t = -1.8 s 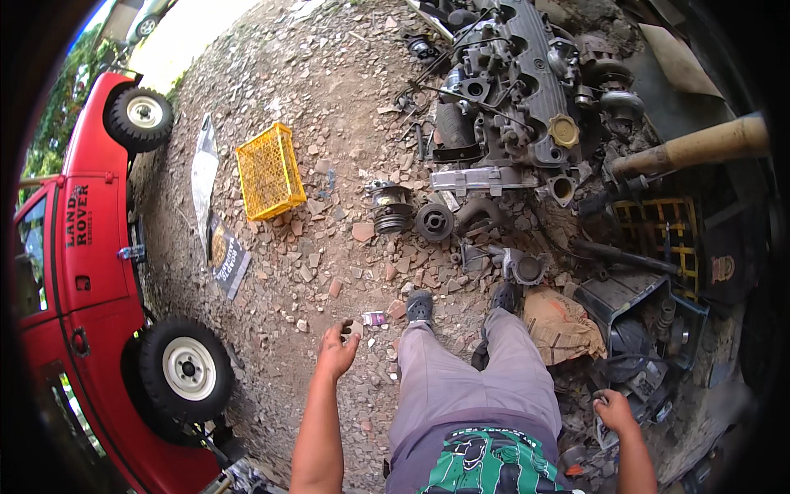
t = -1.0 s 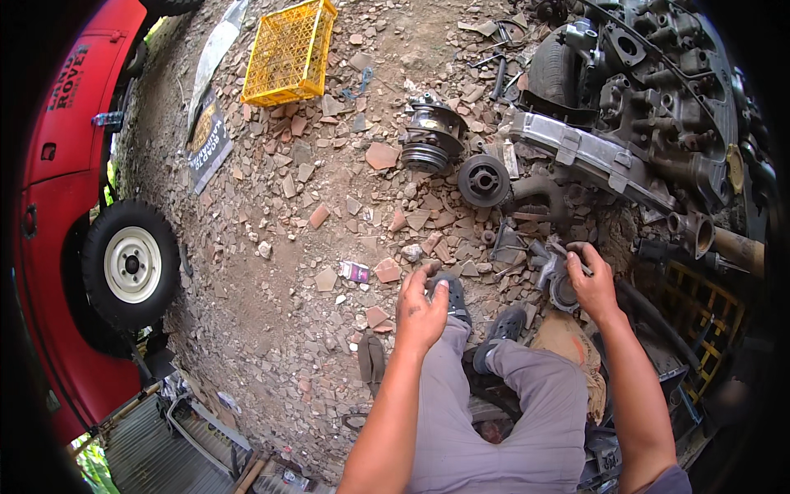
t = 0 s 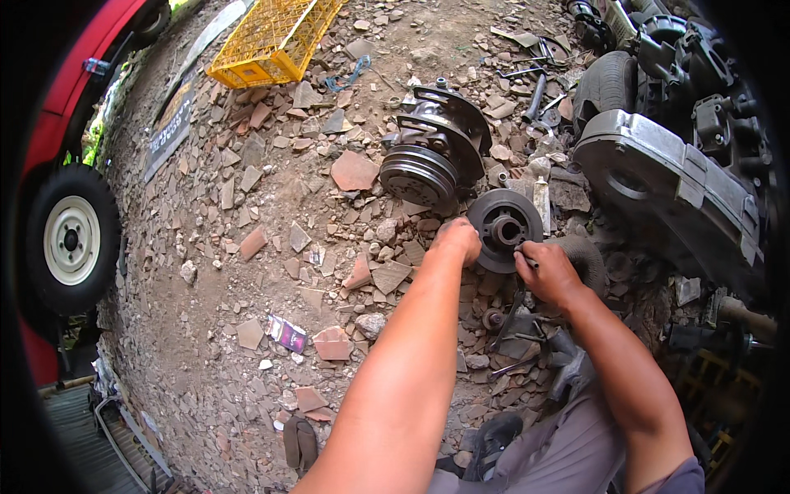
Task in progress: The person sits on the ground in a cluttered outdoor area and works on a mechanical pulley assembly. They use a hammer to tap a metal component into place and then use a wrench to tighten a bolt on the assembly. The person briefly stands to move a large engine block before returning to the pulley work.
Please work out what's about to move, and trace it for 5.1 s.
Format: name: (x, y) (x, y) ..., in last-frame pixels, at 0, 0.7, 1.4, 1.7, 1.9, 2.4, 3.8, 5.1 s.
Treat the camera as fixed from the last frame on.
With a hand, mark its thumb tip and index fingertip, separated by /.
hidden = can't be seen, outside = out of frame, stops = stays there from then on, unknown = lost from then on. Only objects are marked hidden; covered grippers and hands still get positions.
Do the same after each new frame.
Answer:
small wire brush: (526, 257) (530, 259) (524, 262) (559, 240) (549, 247) (578, 266) (581, 211) (556, 214)
left hand: (478, 235)/(467, 230) (468, 250)/(467, 235) (427, 242)/(427, 233) (464, 215)/(459, 202) (475, 235)/(471, 213) (472, 213)/(466, 215) (487, 221)/(487, 217) (473, 222)/(468, 227)
right hand: (519, 256)/(526, 259) (522, 257)/(527, 259) (515, 260)/(515, 256) (556, 234)/(547, 236) (552, 246)/(542, 249) (580, 266)/(574, 263) (584, 207)/(581, 206) (551, 211)/(552, 214)

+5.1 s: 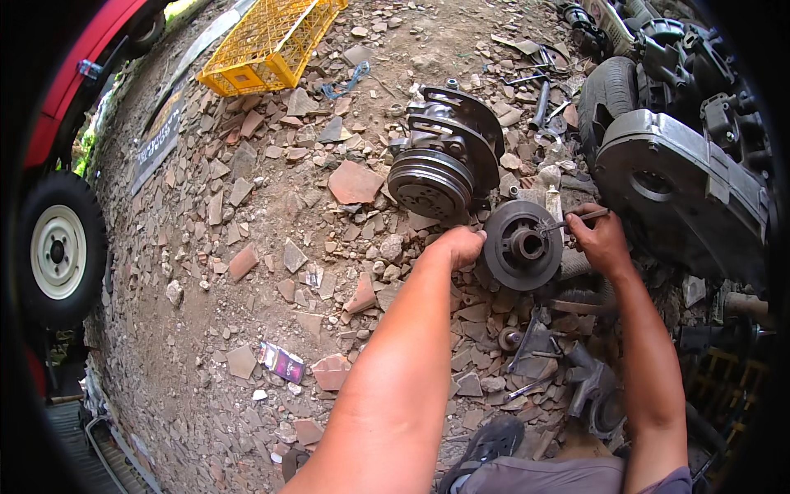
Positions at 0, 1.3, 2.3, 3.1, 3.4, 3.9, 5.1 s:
small wire brush: (573, 221) (527, 237) (542, 267) (550, 256) (554, 281) (517, 263) (518, 291)
left hand: (483, 234)/(476, 240) (448, 242)/(442, 244) (444, 231)/(439, 228) (442, 240)/(438, 231) (449, 236)/(444, 231) (439, 240)/(434, 226) (439, 241)/(433, 232)
right hand: (568, 218)/(568, 222) (525, 242)/(524, 229) (543, 273)/(531, 269) (556, 258)/(546, 248) (547, 281)/(546, 275) (515, 275)/(512, 254) (529, 310)/(520, 288)

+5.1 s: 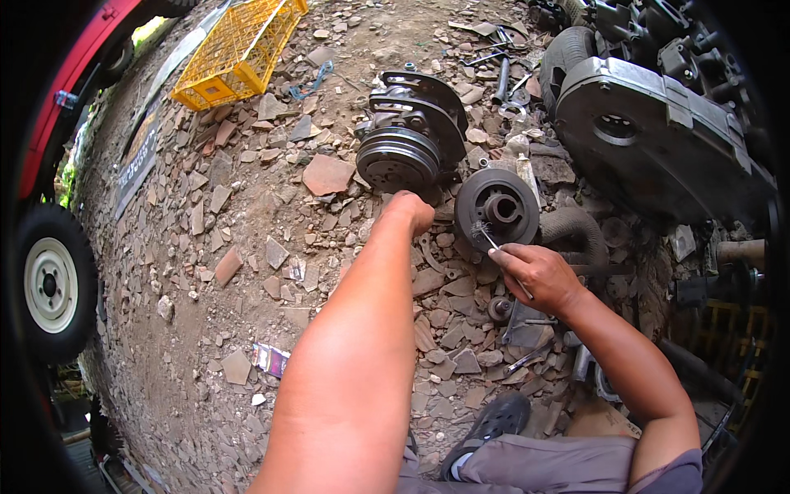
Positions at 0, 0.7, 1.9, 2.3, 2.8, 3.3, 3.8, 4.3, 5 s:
small wire brush: (501, 257) (556, 232) (549, 228) (549, 228) (547, 208) (545, 211) (528, 246) (542, 230) (486, 278)
left hand: (417, 221)/(412, 215) (418, 221)/(410, 224) (380, 303)/(387, 269) (356, 302)/(359, 281) (247, 393)/(249, 380) (249, 305)/(248, 294) (338, 196)/(337, 184) (333, 211)/(330, 201) (342, 211)/(337, 200)
right hand: (516, 275)/(502, 253) (568, 232)/(556, 225) (572, 236)/(566, 231) (572, 238)/(565, 233) (563, 216)/(555, 206) (553, 227)/(540, 211) (534, 255)/(523, 245) (542, 247)/(535, 239) (509, 277)/(501, 263)

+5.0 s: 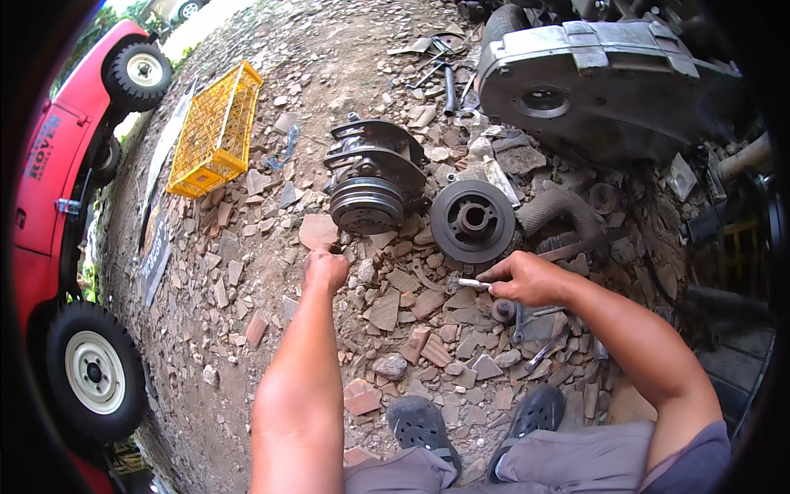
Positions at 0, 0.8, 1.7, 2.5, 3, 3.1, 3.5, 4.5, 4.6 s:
small wire brush: (478, 285) (501, 188) (508, 247) (516, 241) (498, 274) (529, 217) (531, 234) (515, 260) (516, 230)
left hand: (338, 258)/(333, 249) (473, 179)/(477, 163) (386, 205)/(359, 171) (389, 200)/(363, 168) stops
right hand: (498, 279)/(490, 267) (518, 208)/(506, 209) (529, 252)/(512, 242) (533, 259)/(517, 239) (527, 288)/(505, 269) (542, 236)/(528, 210) (540, 258)/(525, 248) (539, 248)/(525, 238) (535, 239)/(522, 230)

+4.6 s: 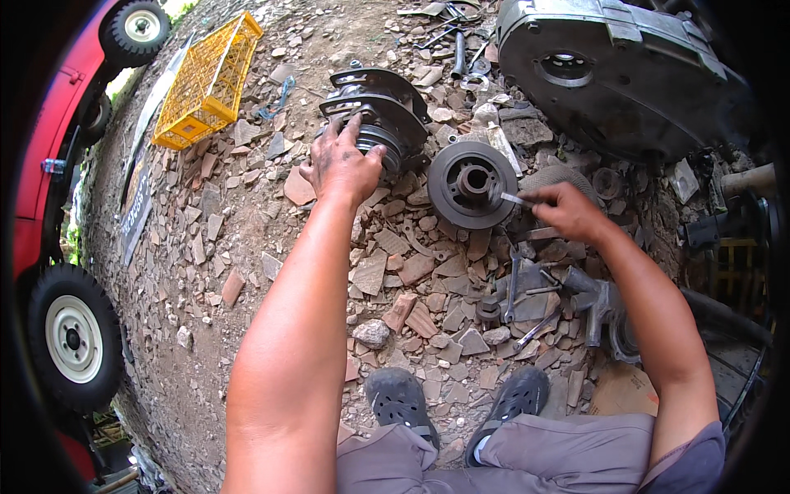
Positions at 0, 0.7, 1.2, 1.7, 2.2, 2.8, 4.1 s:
small wire brush: (516, 200) (527, 177) (517, 193) (511, 198) (518, 170) (469, 168) (542, 217)
left hand: (380, 150)/(356, 118) (383, 150)/(359, 118) (380, 296)/(376, 262) (388, 290)/(390, 277) (242, 440)/(226, 432) (463, 199)/(428, 155) (415, 90)/(423, 70)
right hand: (536, 211)/(522, 201) (539, 194)/(528, 182) (534, 201)/(522, 191) (530, 200)/(518, 193) (541, 178)/(527, 171) (503, 180)/(479, 166) (570, 222)/(546, 209)

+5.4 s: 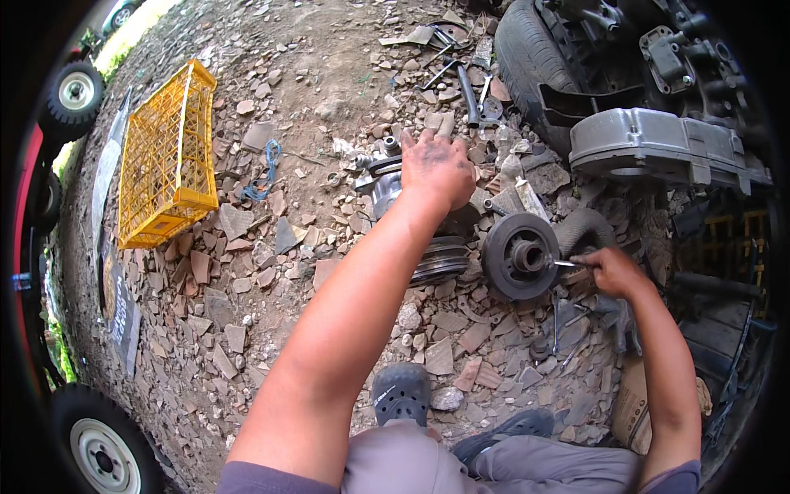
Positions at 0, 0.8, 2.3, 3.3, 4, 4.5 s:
small wire brush: (569, 264) (545, 305) (542, 298) (511, 243) (524, 264) (575, 287)
left hand: (465, 166)/(455, 150) (473, 179)/(457, 153) (476, 176)/(461, 157) (482, 178)/(467, 155) (492, 181)/(485, 160) (518, 228)/(503, 224)
right hand: (597, 272)/(574, 262) (569, 315)/(549, 300) (565, 312)/(548, 295) (540, 280)/(523, 260) (553, 290)/(536, 267) (597, 305)/(585, 289)

